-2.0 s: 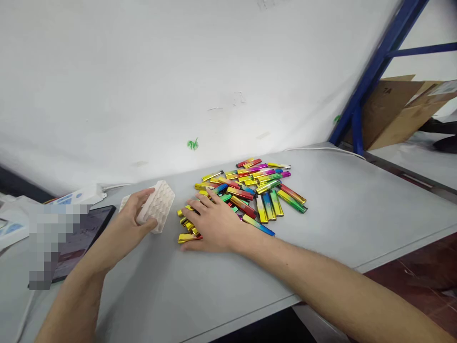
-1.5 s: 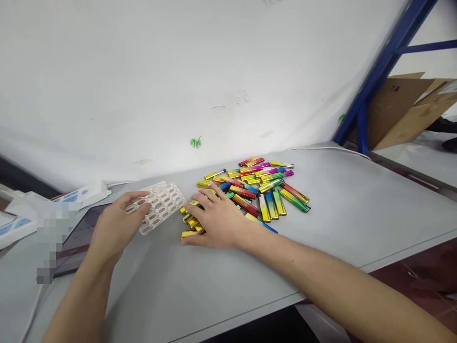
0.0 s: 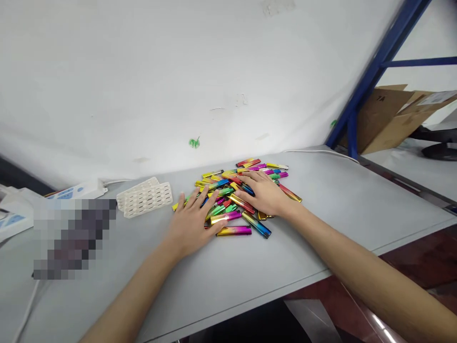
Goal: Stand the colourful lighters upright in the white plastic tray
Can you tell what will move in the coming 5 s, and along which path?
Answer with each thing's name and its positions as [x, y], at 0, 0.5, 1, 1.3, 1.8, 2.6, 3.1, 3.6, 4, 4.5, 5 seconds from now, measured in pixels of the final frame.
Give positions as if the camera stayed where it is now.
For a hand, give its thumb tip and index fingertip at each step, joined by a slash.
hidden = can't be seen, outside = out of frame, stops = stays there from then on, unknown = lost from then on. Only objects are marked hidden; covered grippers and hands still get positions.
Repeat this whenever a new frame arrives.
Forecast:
white plastic tray: [148, 200] [148, 200] [148, 200] [148, 200] [148, 200] [148, 200] [149, 197] [222, 232] [226, 238] stops
magenta and gold lighter: [234, 231] [234, 231] [234, 231] [234, 231] [234, 231] [224, 215] stops
left hand: [225, 220]/[219, 192] [223, 203]/[216, 181] [226, 195]/[221, 177] [227, 193]/[222, 176] [238, 219]/[235, 194] [222, 201]/[220, 183] [169, 200]/[158, 180] [223, 244]/[228, 207] [238, 237]/[235, 209] [215, 203]/[218, 198] [219, 204]/[221, 203]
right hand: [235, 192]/[235, 178] [232, 200]/[236, 179] [235, 190]/[239, 172] [236, 188]/[240, 170] [238, 185]/[240, 172] [236, 199]/[235, 177] [236, 214]/[234, 180] [238, 182]/[235, 170] [235, 185]/[234, 181] [236, 201]/[235, 195] [252, 163]/[244, 177]

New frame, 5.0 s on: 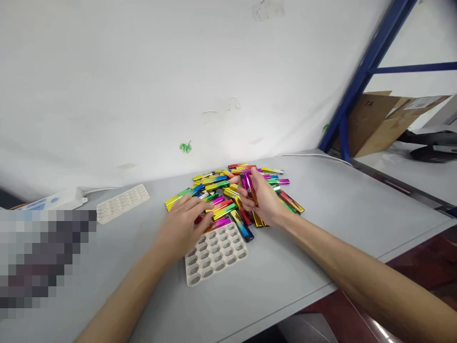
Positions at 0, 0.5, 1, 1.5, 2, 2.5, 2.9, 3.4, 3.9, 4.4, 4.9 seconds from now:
magenta and gold lighter: [248, 185] [253, 187] [253, 187] [238, 195] [184, 237] stops
green and gold lighter: hidden hidden hidden [185, 200] [187, 178] [199, 180] [235, 181] [235, 186] [234, 187] [207, 218] [201, 228]
red and gold lighter: [198, 220] [198, 220] [198, 220] [198, 220] [198, 220] [198, 220] [198, 220] [197, 220] [187, 210] [172, 194] [183, 197]
left hand: [211, 214]/[214, 212] [202, 212]/[204, 208] [197, 208]/[197, 204] [190, 197]/[190, 196] [176, 185]/[180, 186] [188, 189]/[192, 188] [194, 198]/[196, 199] [196, 219]/[197, 218] [192, 213]/[186, 210] [180, 199]/[176, 196] [182, 205]/[191, 197]
right hand: [245, 169]/[237, 184] [249, 169]/[252, 193] [249, 170]/[252, 195] [237, 179]/[230, 197] [169, 246]/[182, 232] [201, 195]/[207, 188] [224, 177]/[222, 178] [232, 172]/[232, 190] [231, 173]/[229, 190] [196, 220]/[204, 210] [191, 238]/[196, 222]

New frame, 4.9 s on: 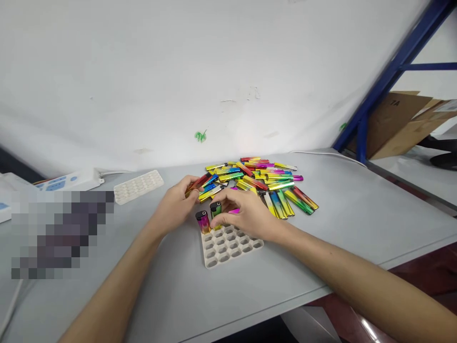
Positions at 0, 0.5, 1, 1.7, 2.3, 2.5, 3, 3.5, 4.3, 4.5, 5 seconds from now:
red and gold lighter: [198, 184] [206, 184] [222, 186] [256, 176] [251, 180] [250, 182] [228, 197] [226, 213] stops
magenta and gold lighter: [231, 212] [231, 212] [231, 212] [231, 212] [221, 216] [218, 213] [205, 189] [206, 184] [250, 173] [254, 173] [255, 177]
left hand: [197, 191]/[205, 184] [210, 189]/[209, 183] [220, 197]/[219, 185] [207, 209]/[214, 206] [206, 221]/[216, 213] [203, 217]/[217, 212] [198, 184]/[195, 203] [201, 182]/[203, 193] [207, 180]/[207, 186] [206, 181]/[206, 188] [206, 184]/[205, 190]
right hand: [209, 223]/[214, 208] [208, 223]/[215, 214] [232, 173]/[231, 177] [256, 152]/[251, 179] [249, 159]/[251, 187] [246, 165]/[251, 189] [221, 196]/[226, 196] [219, 226]/[229, 208] [242, 171]/[249, 171] [248, 159]/[251, 177] [250, 159]/[254, 181]

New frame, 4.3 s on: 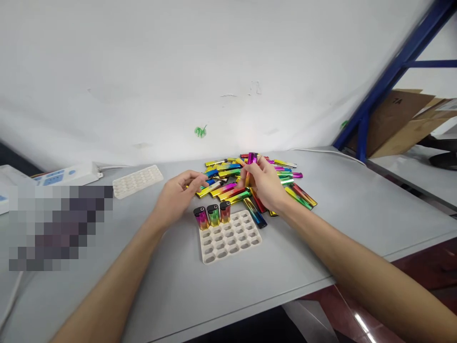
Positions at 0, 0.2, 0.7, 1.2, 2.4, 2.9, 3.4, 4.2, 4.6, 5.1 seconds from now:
magenta and gold lighter: [250, 169] [254, 168] [255, 172] [248, 178] [237, 206] stops
left hand: [207, 176]/[206, 181] [205, 177]/[205, 183] [206, 180]/[204, 186] [204, 186]/[204, 189] [206, 193]/[205, 192] [206, 193]/[205, 192] [206, 194]/[205, 192] [205, 195]/[206, 191] [206, 193]/[202, 194] [200, 211]/[201, 210]
right hand: [242, 166]/[249, 167] [248, 154]/[250, 173] [250, 155]/[253, 177] [246, 154]/[240, 179] [248, 217]/[246, 201] [242, 203]/[262, 206] [243, 203]/[254, 207] [243, 175]/[237, 176] [234, 187]/[230, 191] [230, 188]/[227, 193]

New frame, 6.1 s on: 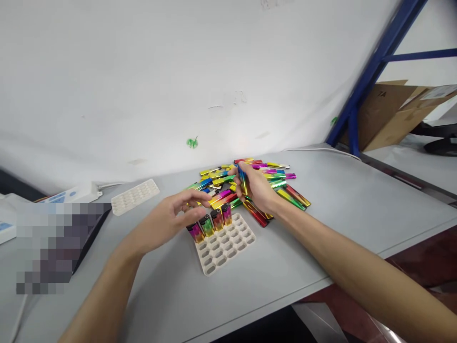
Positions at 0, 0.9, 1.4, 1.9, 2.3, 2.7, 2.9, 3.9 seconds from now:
blue and gold lighter: [243, 180] [239, 183] [240, 184] [241, 198] [237, 209] [238, 213] stops
left hand: [206, 207]/[209, 202] [225, 222]/[228, 211] [190, 183]/[199, 190] [202, 206]/[202, 202] [198, 204]/[202, 201] [197, 207]/[203, 200] [194, 203]/[200, 197] [207, 222]/[223, 212]
right hand: [237, 162]/[234, 176] [234, 168]/[241, 192] [234, 169]/[242, 191] [228, 189]/[234, 195] [232, 204]/[235, 200] [238, 217]/[240, 207] [238, 200]/[231, 196] [243, 156]/[241, 174]

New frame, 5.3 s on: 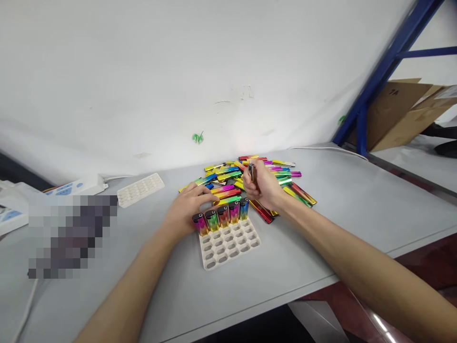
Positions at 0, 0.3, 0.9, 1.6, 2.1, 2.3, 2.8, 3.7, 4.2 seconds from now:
silver and gold lighter: [253, 174] [255, 175] [252, 170] [206, 231] stops
green and gold lighter: [227, 200] [228, 200] [228, 200] [219, 189] [213, 180] [217, 177] [253, 169] [253, 176] [252, 178]
left hand: [214, 207]/[219, 203] [214, 210]/[219, 203] [217, 203]/[217, 203] [207, 208]/[210, 208] [197, 181]/[202, 190] [202, 180]/[207, 187] [219, 198]/[222, 197] [217, 201]/[214, 202] [216, 209]/[218, 201]
right hand: [248, 160]/[252, 181] [249, 161]/[254, 179] [246, 162]/[252, 163] [203, 236]/[205, 231] [228, 174]/[222, 166] [226, 177]/[227, 175] [248, 161]/[248, 168] [250, 160]/[254, 184] [249, 161]/[254, 183]

